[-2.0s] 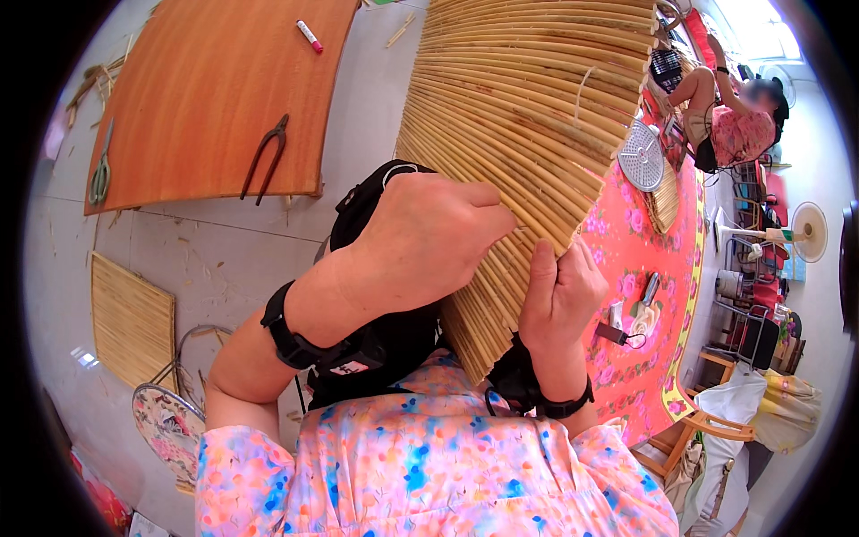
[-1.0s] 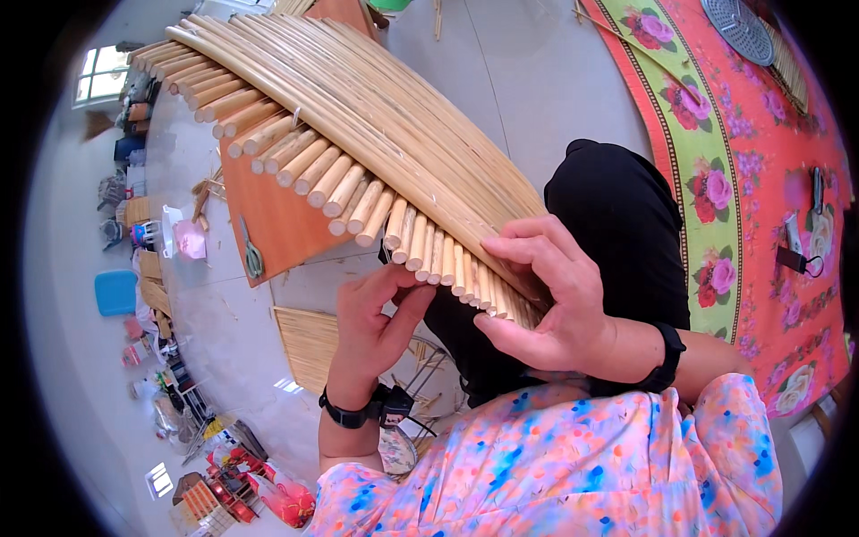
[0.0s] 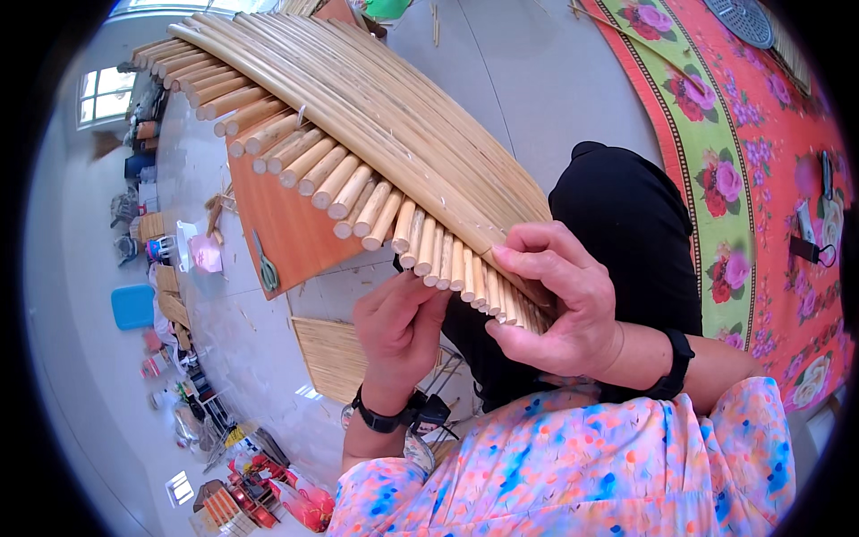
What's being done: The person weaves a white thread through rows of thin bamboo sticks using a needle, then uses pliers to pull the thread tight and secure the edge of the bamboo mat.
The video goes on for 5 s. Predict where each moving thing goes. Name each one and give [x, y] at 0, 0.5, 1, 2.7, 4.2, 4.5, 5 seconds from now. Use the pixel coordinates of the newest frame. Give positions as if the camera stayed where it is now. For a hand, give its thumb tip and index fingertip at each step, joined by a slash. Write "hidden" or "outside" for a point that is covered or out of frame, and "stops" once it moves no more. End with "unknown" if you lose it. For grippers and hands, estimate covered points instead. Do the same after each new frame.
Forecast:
bamboo stick mat: [387, 150] [397, 149] [467, 118] [500, 105] [381, 149] [382, 148] [385, 140]
needle with white thread: [489, 250] [503, 232] [495, 250] [535, 218] hidden hidden hidden
left hand: [444, 286]/[441, 279] [461, 266]/[445, 267] [452, 281]/[433, 280] [500, 245]/[496, 231] [420, 289]/[415, 290] [424, 283]/[416, 287] [428, 273]/[417, 280]
right hand: [501, 319]/[500, 254] [497, 304]/[511, 244] [537, 239]/[549, 212] [579, 217]/[583, 195] [499, 314]/[487, 241] [510, 315]/[490, 239] [516, 310]/[489, 234]

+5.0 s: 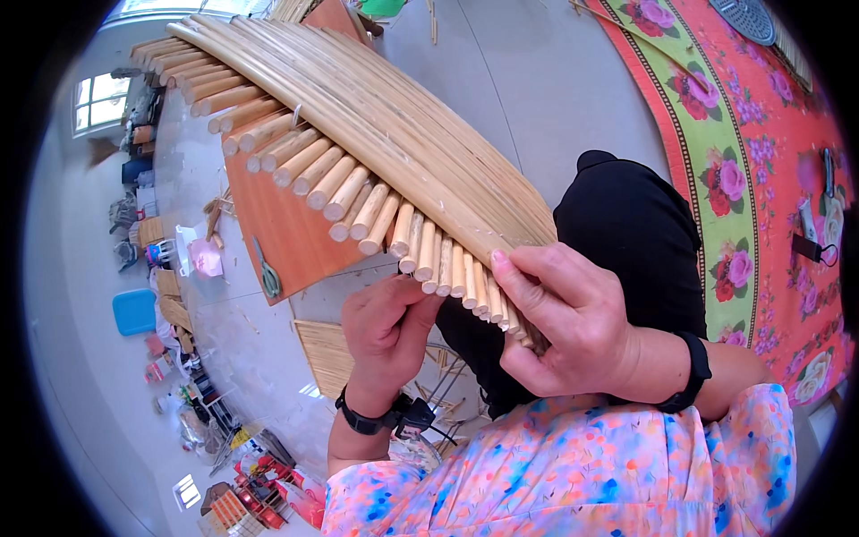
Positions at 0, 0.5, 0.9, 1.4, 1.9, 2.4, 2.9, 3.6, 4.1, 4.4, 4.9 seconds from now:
bamboo stick mat: [387, 154] [402, 148] [419, 157] [421, 151] [446, 131] [451, 133] [421, 130] [428, 43] hidden outside [444, 22]
needle with white thread: hidden [499, 247] [477, 260] [476, 270] [509, 243] [512, 248] [613, 272] stops
left hand: [435, 290]/[424, 299] [453, 278]/[442, 284] [466, 255]/[463, 253] [465, 247]/[464, 249] [493, 225]/[479, 208] [489, 225]/[477, 221] [375, 201]/[349, 148] [303, 29]/[314, 10] [494, 129]/[452, 103] [471, 123]/[437, 108] [550, 138]/[500, 120]
right hand: [526, 328]/[499, 255] [528, 321]/[509, 252] [533, 299]/[513, 236] [516, 269]/[507, 222] [534, 257]/[532, 207] [533, 257]/[531, 208] [531, 250]/[529, 206] [619, 346]/[601, 387] [528, 218]/outside [525, 199]/[549, 68] [540, 155]/[546, 85]

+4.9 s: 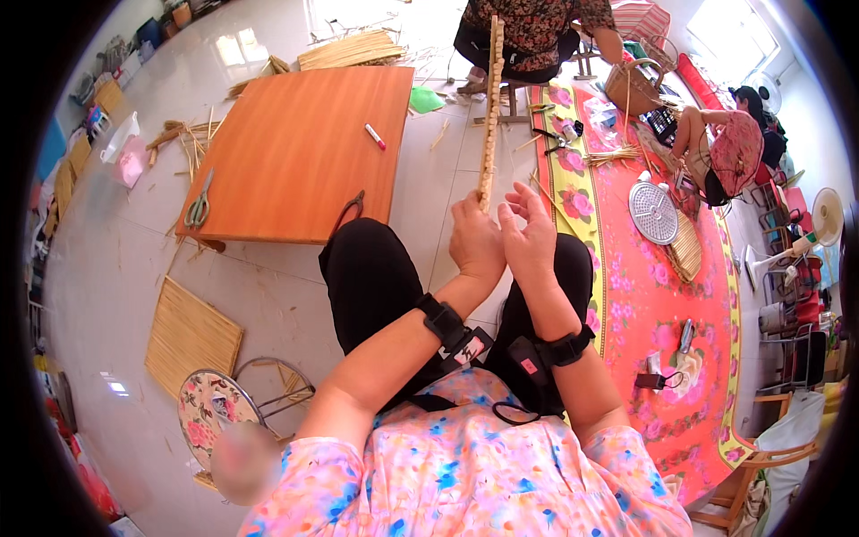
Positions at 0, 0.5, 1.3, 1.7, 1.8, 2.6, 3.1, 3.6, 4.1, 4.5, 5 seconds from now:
bamboo stick mat: [491, 134] [522, 153] [527, 197] [541, 198] [541, 197] [543, 187] [542, 174] [532, 186] [537, 192] [538, 187] [542, 187]
dark rusty pliers: [350, 209] [350, 209] [350, 209] [351, 208] [345, 204] [535, 261] [532, 261] [452, 253] [377, 226] [357, 206] [356, 212]
needle with white thread: [537, 221] [537, 221] [537, 221] [537, 221] [537, 221] [537, 221] [537, 225] [472, 216] [507, 235] stops
left hand: [498, 212]/[476, 195] [549, 261]/[525, 221] [333, 210]/[321, 196] [355, 223]/[343, 225] [350, 210]/[347, 220] [528, 295]/[523, 291] [530, 294]/[524, 294] [461, 286]/[449, 290] [376, 248]/[366, 249] [364, 220]/[352, 214] [460, 205]/[456, 194]
right hand: [501, 205]/[517, 181] [526, 192]/[548, 196] [554, 202]/[569, 223] [563, 218]/[568, 221] [563, 219]/[568, 219] [567, 216]/[572, 218] [556, 215]/[563, 219] [550, 210]/[560, 214] [557, 212]/[566, 210] [559, 219]/[565, 216] [558, 220]/[567, 218]

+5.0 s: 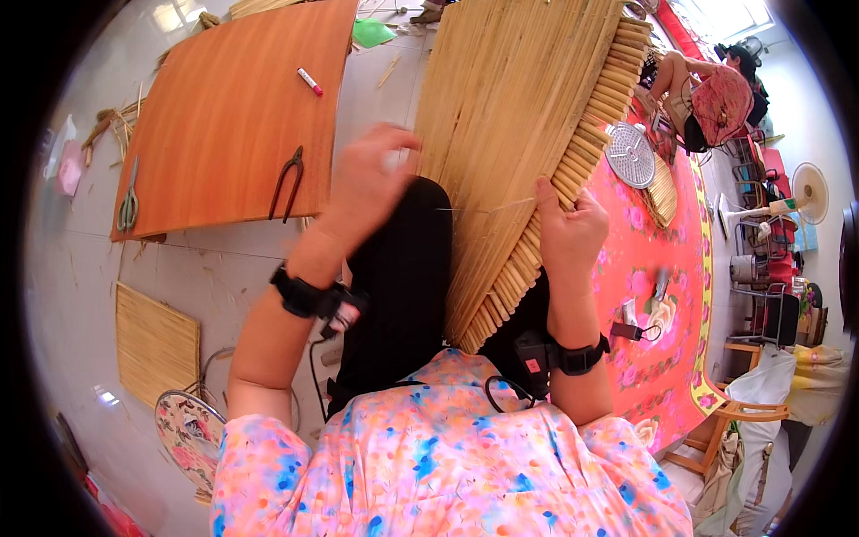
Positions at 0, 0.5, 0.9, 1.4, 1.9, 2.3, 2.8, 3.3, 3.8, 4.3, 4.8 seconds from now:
bamboo stick mat: [523, 141] [522, 129] [522, 135] [498, 132] [485, 129] [485, 129] [485, 129] [485, 129] [483, 136] [477, 132] [475, 132]
needle with white thread: [481, 209] [526, 205] [303, 161] [241, 228] [362, 290] [423, 265] [479, 292] [418, 183] [477, 213] [480, 206] [480, 206]
left hand: [413, 163]/[406, 148] [522, 204]/[515, 203] [124, 143]/[136, 134] [74, 250]/[84, 256] [250, 179]/[275, 193] [364, 158]/[398, 175] [453, 328]/[468, 308] [458, 278]/[463, 267] [451, 227]/[451, 219] [440, 224]/[456, 208] [441, 224]/[455, 208]
right hand: [542, 181]/[551, 177] [543, 182]/[548, 177] [530, 188]/[540, 202] [516, 187]/[535, 199] [554, 246]/[549, 221] [423, 303]/[409, 291] [486, 312]/[485, 313] [534, 273]/[531, 264] [513, 235]/[518, 225] [514, 227]/[514, 221] [512, 225]/[514, 219]

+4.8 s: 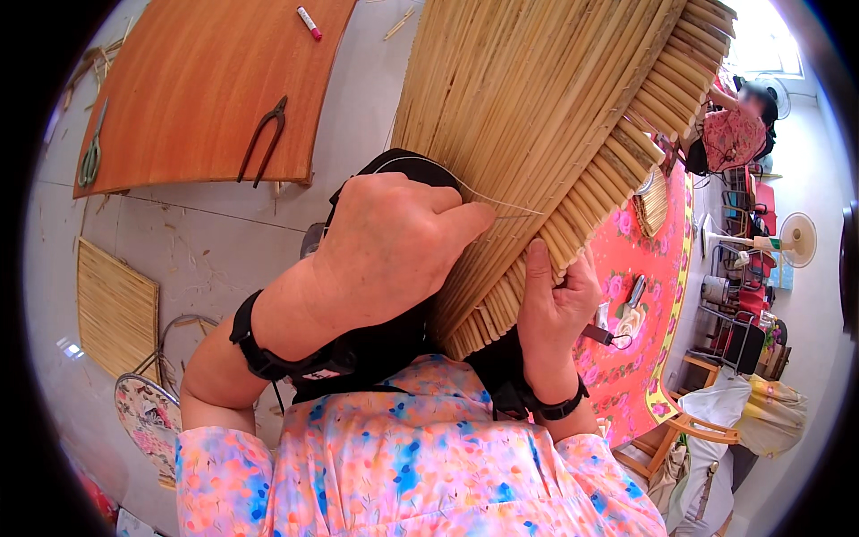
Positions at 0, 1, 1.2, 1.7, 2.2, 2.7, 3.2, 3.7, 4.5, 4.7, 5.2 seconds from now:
bamboo stick mat: [544, 134] [498, 116] [448, 86] [446, 96] [462, 72] [460, 76] [458, 76] [454, 79] [469, 74] [485, 71] [507, 87]
needle with white thread: [510, 216] [418, 219] [341, 255] hidden hidden hidden hidden [424, 215] [444, 209] [469, 204] [504, 196]
left hand: [456, 228]/[478, 211] [375, 227]/[395, 215] [337, 233]/[352, 221] [329, 232]/[340, 229] [353, 247]/[369, 232] [350, 237]/[367, 232] [354, 228]/[373, 222] [368, 225]/[373, 229] [391, 215]/[396, 215] [408, 217]/[410, 204] [440, 193]/[432, 167]
right hand: [536, 240]/[536, 231] [440, 283]/[476, 210] [415, 295]/[450, 211] [420, 300]/[459, 205] [425, 307]/[455, 198] [427, 311]/[451, 201] [430, 305]/[458, 201] [429, 307]/[452, 202] [426, 296]/[449, 202] [433, 289]/[457, 198] [442, 270]/[469, 191]

